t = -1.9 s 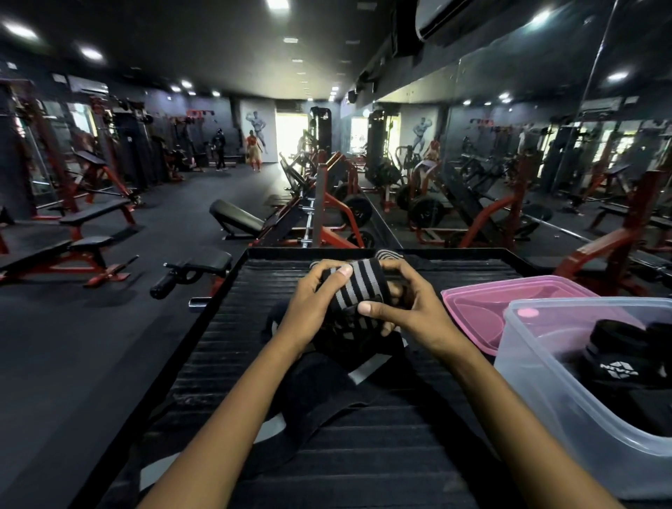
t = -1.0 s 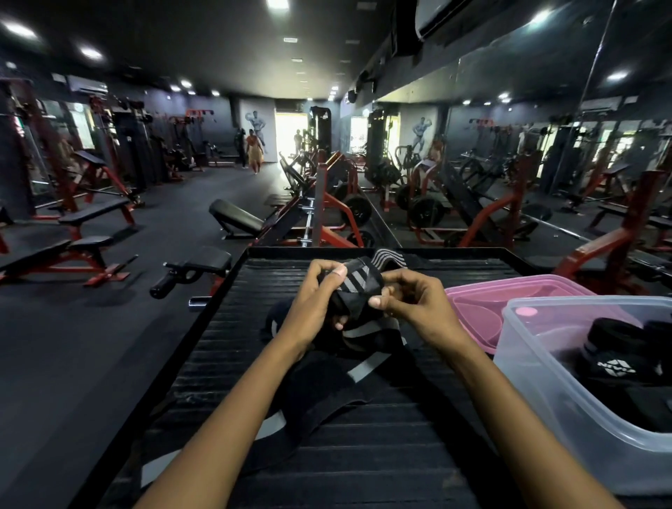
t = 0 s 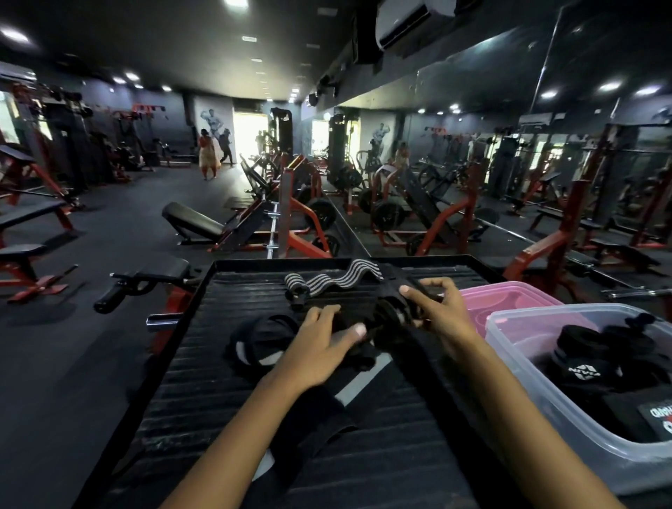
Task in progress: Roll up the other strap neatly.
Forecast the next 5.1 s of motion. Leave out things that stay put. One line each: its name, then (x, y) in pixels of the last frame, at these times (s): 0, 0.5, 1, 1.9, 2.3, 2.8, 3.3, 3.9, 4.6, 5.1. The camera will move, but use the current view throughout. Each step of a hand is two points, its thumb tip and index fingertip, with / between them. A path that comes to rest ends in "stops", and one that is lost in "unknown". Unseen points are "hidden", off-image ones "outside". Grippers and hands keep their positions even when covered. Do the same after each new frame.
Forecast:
black wrist wrap with multiple grey stripes: (397, 306) (405, 320) stops
black wrist wrap with multiple grey stripes: (333, 280) (333, 280) (333, 280) (335, 278) (311, 292) (325, 340) (330, 317) (329, 312) (339, 319) (338, 309)
left hand: (361, 336)/(346, 306) (335, 362)/(321, 337) (329, 360)/(321, 334) (301, 313)/(299, 289) (306, 317)/(282, 270) (319, 363)/(332, 342) (327, 332)/(327, 302) (334, 327)/(332, 293) (335, 319)/(337, 298) (337, 323)/(333, 299)
right hand: (401, 292)/(416, 290) (404, 306)/(418, 303) (418, 287)/(417, 300) (289, 288)/(290, 274) (312, 303)/(301, 277) (344, 363)/(342, 339) (337, 300)/(350, 300) (341, 308)/(341, 298) (338, 312)/(337, 312) (341, 315)/(339, 307)

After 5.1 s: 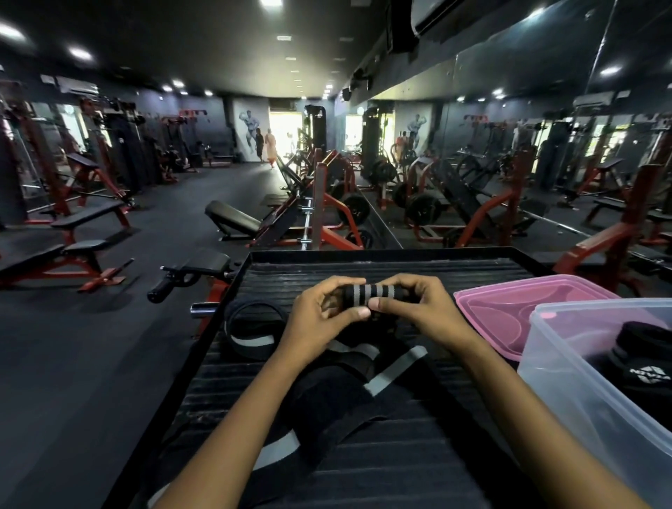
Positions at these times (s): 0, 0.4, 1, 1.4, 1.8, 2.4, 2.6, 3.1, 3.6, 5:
black wrist wrap with multiple grey stripes: (368, 297) (359, 292) (364, 295) (357, 296) (367, 298) (368, 304) (368, 311) (370, 302) (365, 292) (357, 287)
left hand: (367, 310)/(363, 286) (350, 283)/(353, 280) (369, 306)/(363, 277) (351, 288)/(349, 277) (354, 280)/(357, 285) (364, 290)/(358, 270) (379, 318)/(371, 278) (346, 276)/(369, 285) (350, 284)/(352, 264) (360, 287)/(351, 270)
right hand: (371, 303)/(369, 294) (356, 307)/(360, 267) (369, 280)/(372, 307) (353, 323)/(356, 267) (358, 313)/(357, 289) (365, 306)/(364, 281) (370, 279)/(370, 285) (369, 300)/(364, 279) (368, 304)/(373, 264) (364, 314)/(376, 251)

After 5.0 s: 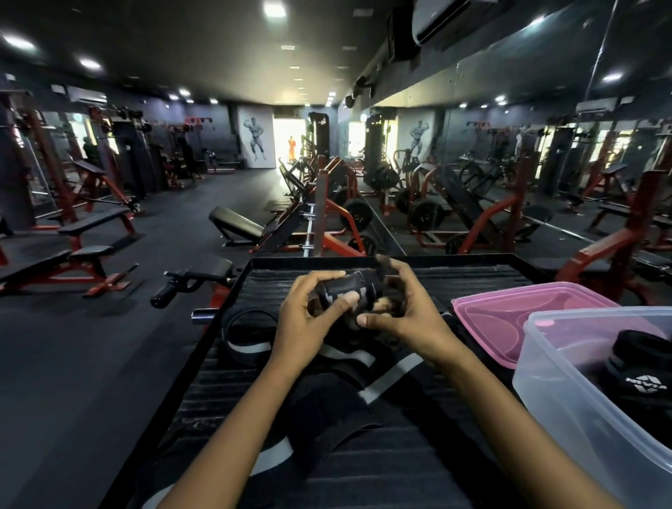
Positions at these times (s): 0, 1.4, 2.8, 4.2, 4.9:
black wrist wrap with multiple grey stripes: hidden hidden (401, 310) (664, 300) (628, 343)
black wrist wrap with multiple grey stripes: (352, 295) (358, 307) (361, 317) (589, 320) (565, 380)
left hand: (355, 295)/(346, 277) (373, 308)/(362, 301) (365, 311)/(352, 286) (621, 322)/(603, 288) (572, 359)/(574, 331)
right hand: (359, 321)/(371, 259) (370, 292)/(376, 282) (393, 313)/(395, 309) (664, 296)/outside (617, 370)/(617, 343)

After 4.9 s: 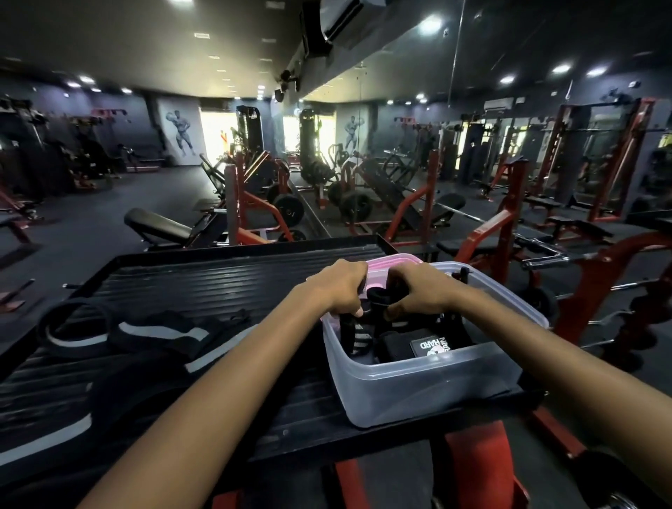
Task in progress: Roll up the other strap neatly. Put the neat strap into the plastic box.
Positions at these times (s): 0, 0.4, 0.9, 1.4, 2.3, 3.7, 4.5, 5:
black wrist wrap with multiple grey stripes: (400, 293) (400, 303) (391, 312) stops
black wrist wrap with multiple grey stripes: (357, 329) (357, 326) (356, 324) (357, 304) stops
black strap with one grey stripe: (126, 331) (126, 331) (126, 331) (126, 331) (160, 325) (196, 304) (207, 293) (197, 272)
left hand: (356, 310)/(356, 288) (350, 296)/(354, 292) (365, 298)/(357, 284) (283, 291)/(276, 265) (136, 326)/(137, 308) (125, 321)/(119, 309) (94, 303)/(118, 294) (103, 299)/(102, 302)
right hand: (385, 314)/(391, 293) (388, 318)/(396, 303) (385, 314)/(385, 282) (299, 274)/(309, 258) (165, 339)/(182, 314) (236, 302)/(244, 282) (268, 280)/(271, 283) (269, 247)/(276, 246)

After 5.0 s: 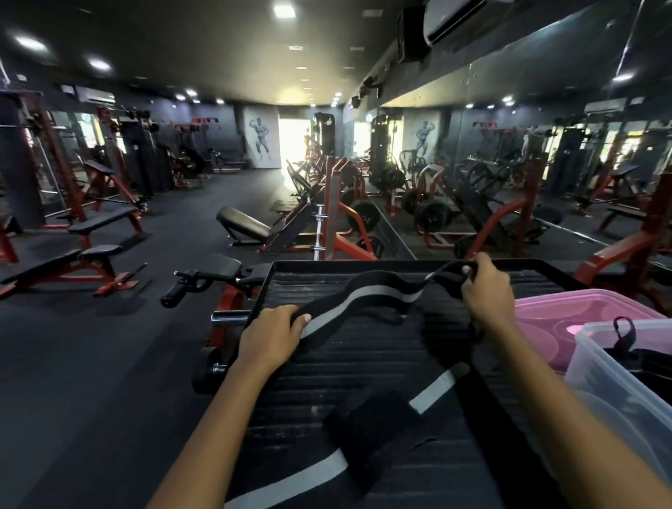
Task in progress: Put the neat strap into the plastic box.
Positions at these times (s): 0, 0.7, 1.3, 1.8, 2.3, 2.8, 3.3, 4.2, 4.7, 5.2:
black strap with one grey stripe: (373, 291) (395, 300) (399, 306) (393, 312) (393, 325) (392, 340) (400, 344) (400, 331) (404, 310) (404, 320)
left hand: (307, 315)/(301, 316) (350, 256)/(329, 241) (400, 309)/(407, 309) (375, 331)/(383, 319) (395, 361)/(396, 312) (398, 362)/(393, 357) (398, 378)/(396, 372) (399, 324)/(386, 309) (400, 328)/(395, 301) (397, 327)/(406, 330)
right hand: (467, 273)/(470, 271) (432, 323)/(410, 332) (404, 324)/(423, 338) (399, 312)/(414, 313) (399, 311)/(407, 316) (397, 322)/(390, 336) (415, 268)/(415, 259) (397, 352)/(388, 320) (401, 312)/(398, 304) (406, 335)/(403, 300)

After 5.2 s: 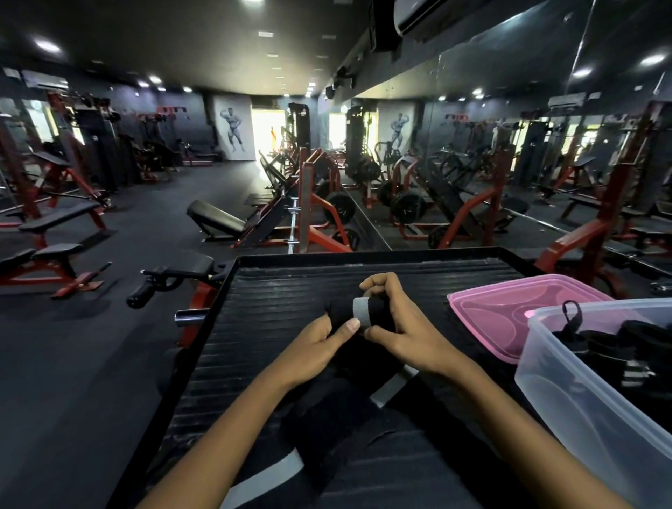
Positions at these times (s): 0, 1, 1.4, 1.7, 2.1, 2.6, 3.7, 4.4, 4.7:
black strap with one grey stripe: (361, 313) (356, 310) (366, 312) (356, 308) (352, 312) (354, 311) (347, 308) (350, 300) (350, 300)
left hand: (358, 321)/(367, 323) (361, 310)/(355, 290) (370, 337)/(364, 285) (357, 313)/(354, 296) (354, 299)/(344, 293) (363, 331)/(356, 288) (360, 320)/(339, 292) (359, 316)/(347, 283) (361, 308)/(341, 288)
right hand: (366, 328)/(363, 292) (355, 327)/(357, 293) (368, 306)/(370, 298) (359, 333)/(359, 287) (351, 337)/(356, 293) (360, 309)/(363, 306) (353, 335)/(372, 268) (357, 321)/(360, 266) (354, 330)/(356, 267)

